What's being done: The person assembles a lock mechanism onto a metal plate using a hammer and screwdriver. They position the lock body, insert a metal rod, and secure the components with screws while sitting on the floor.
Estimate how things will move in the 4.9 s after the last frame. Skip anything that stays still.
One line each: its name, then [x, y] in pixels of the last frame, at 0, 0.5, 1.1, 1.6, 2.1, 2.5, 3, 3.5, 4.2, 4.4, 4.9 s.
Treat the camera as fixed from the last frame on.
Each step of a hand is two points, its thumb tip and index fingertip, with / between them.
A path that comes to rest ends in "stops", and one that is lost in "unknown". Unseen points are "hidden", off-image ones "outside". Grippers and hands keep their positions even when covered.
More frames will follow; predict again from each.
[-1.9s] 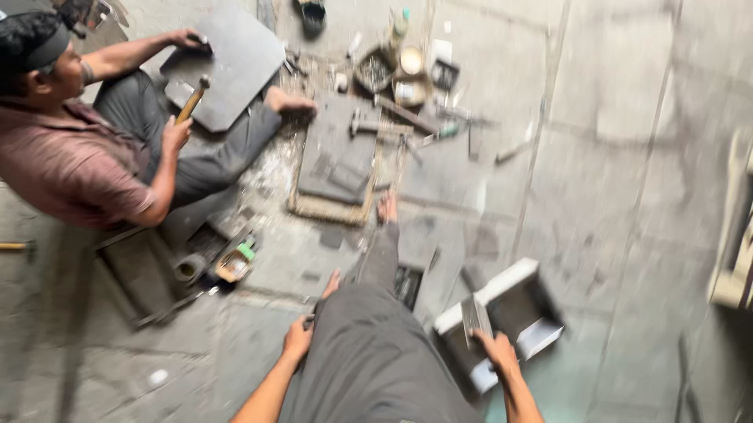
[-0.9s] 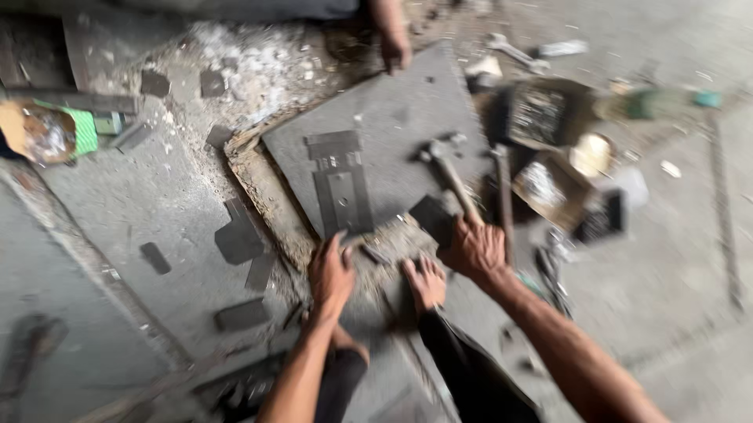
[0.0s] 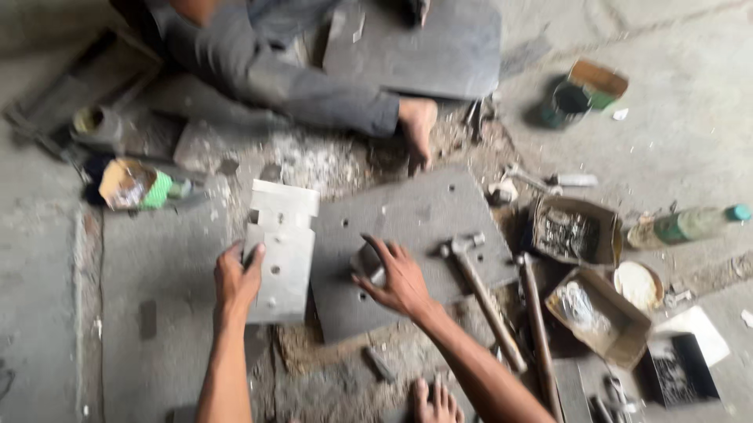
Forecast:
notched metal lock plate: [280, 251] [374, 219] [378, 225] [376, 223] [358, 239] [353, 229] [355, 232] [345, 251] [364, 239] [363, 241] [365, 249]
left hand: [262, 248]/[259, 248] [363, 201]/[353, 183] [367, 192]/[357, 174] [378, 189]/[375, 168] [370, 202]/[372, 183] [356, 200]/[355, 189] [377, 208]/[377, 190] [458, 397]/[454, 379] [362, 201]/[364, 181] [353, 208]/[356, 188] [358, 210]/[360, 193]
right hand: [356, 277]/[369, 236] [440, 325]/[439, 314] [420, 347]/[421, 341] [439, 372]/[443, 370] [483, 401]/[487, 403] outside/[495, 422] outside outside [419, 393]/[417, 365] [386, 389]/[386, 364] [493, 386]/[517, 358]

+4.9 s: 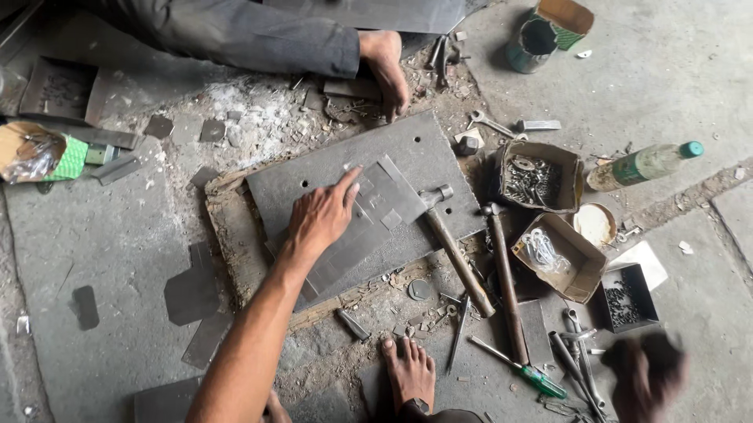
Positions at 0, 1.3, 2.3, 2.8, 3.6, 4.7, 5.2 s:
notched metal lock plate: [356, 223] [361, 244] [359, 244] [368, 242] [369, 240] [369, 219] [344, 220]
wooden-handled round file: [635, 356] [407, 163] [380, 175] [404, 184] [435, 198] [472, 244] outside
left hand: [353, 186]/[352, 168] [359, 209]/[357, 180] [355, 209]/[360, 186] [356, 198]/[364, 179] [361, 198]/[368, 174] [336, 203]/[321, 181] [333, 213]/[356, 190]
right hand: [486, 338]/[507, 312] [461, 143]/[466, 127] [372, 193]/[384, 180] [392, 182]/[395, 170] [384, 184]/[401, 184] [464, 251]/[467, 252] outside/[537, 419]

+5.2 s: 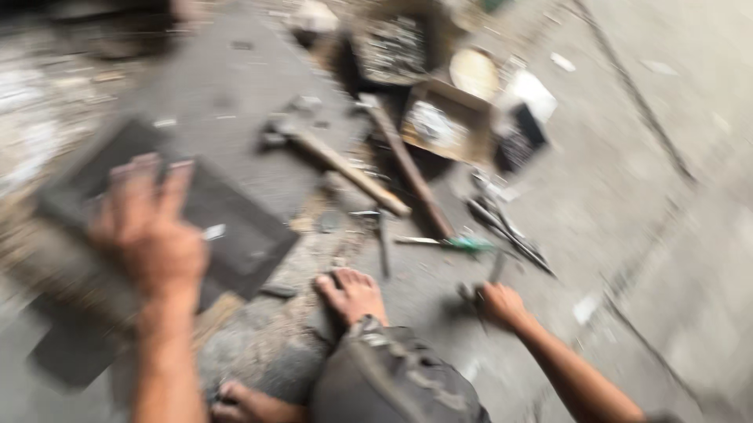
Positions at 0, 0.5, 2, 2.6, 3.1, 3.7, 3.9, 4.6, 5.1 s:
notched metal lock plate: [188, 211] [217, 204] [192, 198] [186, 215] [182, 205] [187, 211] [182, 211] [189, 209] [191, 207]
small brass lock part: hidden hidden hidden hidden [412, 118] [313, 138] [241, 174] [181, 236] [159, 230]
left hand: [167, 209]/[184, 166] [223, 170]/[181, 127] [175, 167]/[160, 165] [160, 172]/[159, 171] [164, 166]/[159, 171] [158, 170]/[157, 173] [156, 172]/[155, 174] [165, 173]/[162, 170] [165, 174]/[161, 168]
right hand: [474, 303]/[477, 294] [493, 243]/[498, 223] [418, 148]/[412, 139] [421, 125]/[429, 117] [414, 107]/[419, 93] [340, 128]/[334, 130] [280, 157]/[277, 157] [219, 219]/[207, 203] [196, 214]/[186, 198]

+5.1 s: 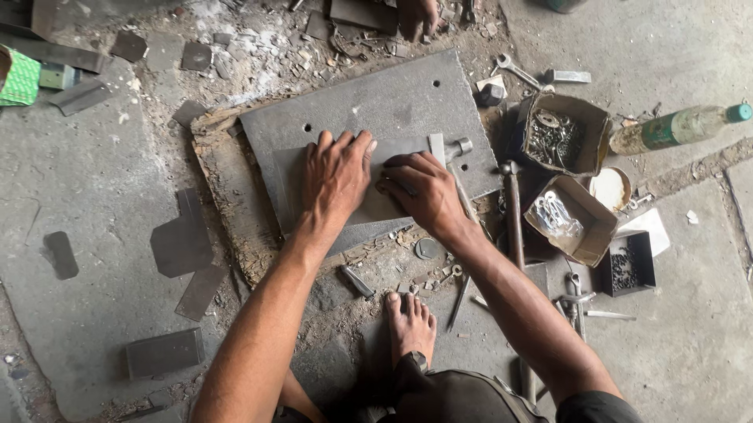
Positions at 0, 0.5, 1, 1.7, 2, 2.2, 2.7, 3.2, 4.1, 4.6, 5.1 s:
notched metal lock plate: [369, 182] [367, 185] [365, 185] [326, 188] [335, 173] [334, 170] [332, 167] [331, 170] [334, 216] [329, 222] [331, 223]
small brass lock part: [384, 184] [381, 181] [454, 268] [446, 275] stops
ball-peen hammer with dark brown handle: [514, 221] [514, 221] [514, 221] [535, 219] [557, 254] [500, 271] [416, 250] [434, 219] [487, 233] [423, 217] [423, 228]
left hand: [370, 149]/[365, 144] [369, 147]/[365, 143] [373, 148]/[357, 149] [338, 230]/[339, 216] [340, 221]/[350, 207] [342, 220]/[350, 206] [342, 216]/[348, 203] [339, 216]/[346, 204] [313, 193]/[301, 188] [314, 198]/[291, 191] [312, 198]/[295, 195]
right hand: [385, 187]/[387, 172] [384, 190]/[381, 178] [443, 251]/[440, 244] [512, 216]/[528, 200] [512, 237]/[518, 204] [447, 232]/[441, 184] [418, 229]/[401, 182] [423, 216]/[407, 176] [482, 242]/[489, 193] [422, 232]/[407, 190] [421, 242]/[403, 198]

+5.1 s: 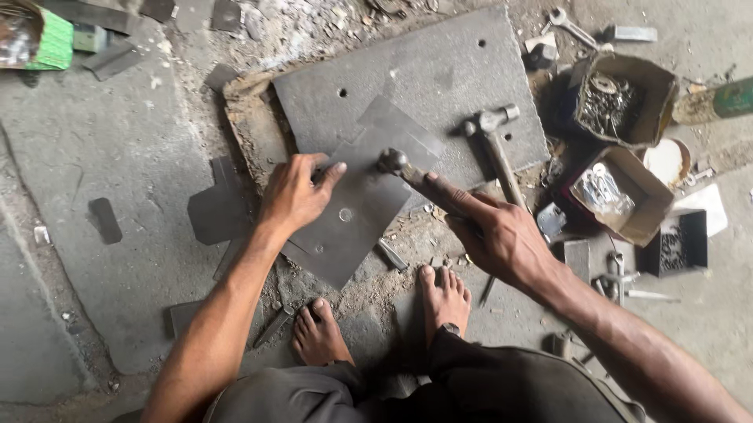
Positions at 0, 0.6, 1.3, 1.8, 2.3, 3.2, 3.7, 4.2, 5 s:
notched metal lock plate: [356, 194] [273, 121] [315, 180] [334, 162] [342, 162] [344, 173] stops
rectangular steel block: hidden [382, 144] [423, 131] [434, 74] stops
ball-peen hammer with dark brown handle: [453, 202] [498, 240] [487, 281] [491, 244] [527, 275] [511, 281] stops
left hand: [339, 168]/[322, 165] [278, 176]/[269, 157] [321, 211]/[299, 207] [346, 220]/[325, 171] [363, 218]/[336, 172] [343, 326]/[342, 314] [339, 325]/[341, 317] [241, 272]/[228, 256] [321, 302]/[311, 279]
right hand: [449, 217]/[433, 171] [479, 202]/[487, 177] [412, 167]/[454, 137] [476, 228]/[500, 211] [512, 263]/[526, 254] [431, 291]/[437, 279] [432, 293]/[435, 287] [442, 279]/[440, 247] [416, 265]/[434, 251]

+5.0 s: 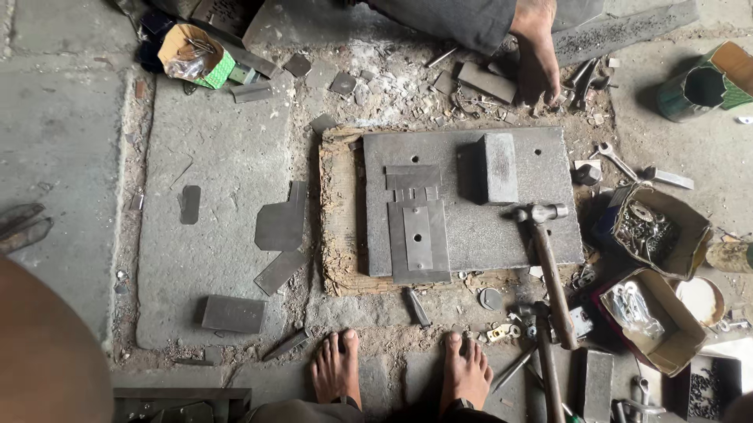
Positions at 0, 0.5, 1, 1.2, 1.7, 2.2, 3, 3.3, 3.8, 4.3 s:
left hand: [348, 357]/[345, 331] [352, 321]/[341, 304] [359, 314]/[347, 303] [357, 322]/[348, 318] [358, 323]/[355, 296] [394, 371]/[398, 357] [397, 373]/[401, 364] [394, 371]/[400, 362] [342, 309]/[344, 303] [343, 324]/[343, 319]
right hand: [446, 344]/[465, 338] [451, 321]/[459, 300] [447, 310]/[455, 291] [452, 321]/[461, 303] [460, 333]/[480, 324] [476, 383]/[478, 366] [472, 374]/[470, 366] [472, 371]/[469, 363] [470, 382]/[467, 373] [455, 370]/[457, 361]

